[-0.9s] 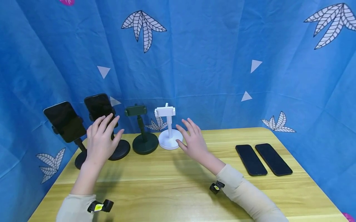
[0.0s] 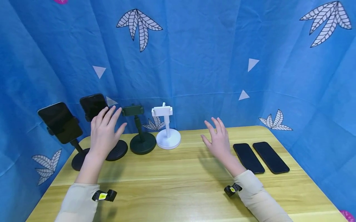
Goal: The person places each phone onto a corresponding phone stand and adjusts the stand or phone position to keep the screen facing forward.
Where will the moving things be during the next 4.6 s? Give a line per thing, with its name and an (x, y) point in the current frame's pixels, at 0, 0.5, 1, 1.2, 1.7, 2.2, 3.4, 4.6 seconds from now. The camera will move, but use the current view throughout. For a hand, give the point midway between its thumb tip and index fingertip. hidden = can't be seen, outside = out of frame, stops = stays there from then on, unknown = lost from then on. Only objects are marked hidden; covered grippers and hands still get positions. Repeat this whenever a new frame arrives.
left hand: (126, 117) (128, 114) (131, 112) stops
right hand: (204, 128) (217, 130) (229, 132) (232, 132) (233, 133) (237, 137) (236, 145) (235, 146)

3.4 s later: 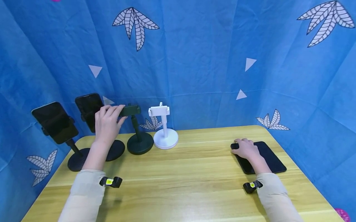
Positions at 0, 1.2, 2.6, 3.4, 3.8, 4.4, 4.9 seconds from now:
black smartphone: (245, 159) (245, 159) (240, 152) (238, 149) (237, 148) (235, 146) (230, 146)
right hand: (234, 145) (232, 146) (226, 136) (225, 133) (223, 132) (220, 131) (217, 131)

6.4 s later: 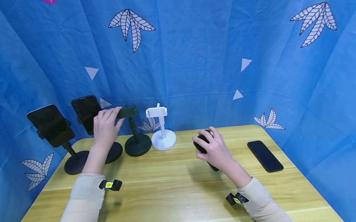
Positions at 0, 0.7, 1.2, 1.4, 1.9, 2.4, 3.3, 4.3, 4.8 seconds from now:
black smartphone: (209, 152) (202, 153) (195, 152) (193, 152) (187, 151) (180, 149) (165, 143) (154, 136) (148, 133)
right hand: (196, 144) (190, 146) (183, 146) (180, 147) (175, 146) (168, 145) (154, 136) (143, 127) (136, 124)

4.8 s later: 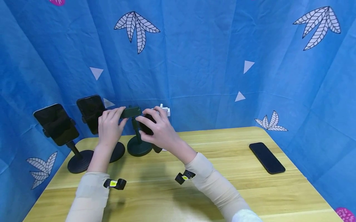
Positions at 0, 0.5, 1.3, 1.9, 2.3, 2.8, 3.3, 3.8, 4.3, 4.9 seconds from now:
black smartphone: (151, 133) (146, 130) (138, 124) (135, 121) (133, 119) (132, 118) stops
right hand: (140, 124) (135, 121) (128, 115) (124, 111) (122, 110) (121, 106) stops

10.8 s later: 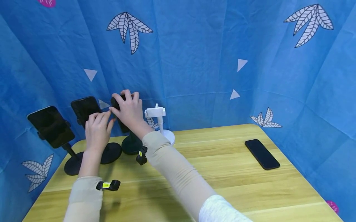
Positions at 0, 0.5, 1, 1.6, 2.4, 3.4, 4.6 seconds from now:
left hand: (115, 115) (115, 117) (116, 119) (118, 121) (133, 122) (153, 117) (152, 113)
right hand: (113, 101) (113, 102) (115, 102) (124, 102) (150, 103) (189, 110) (236, 119)

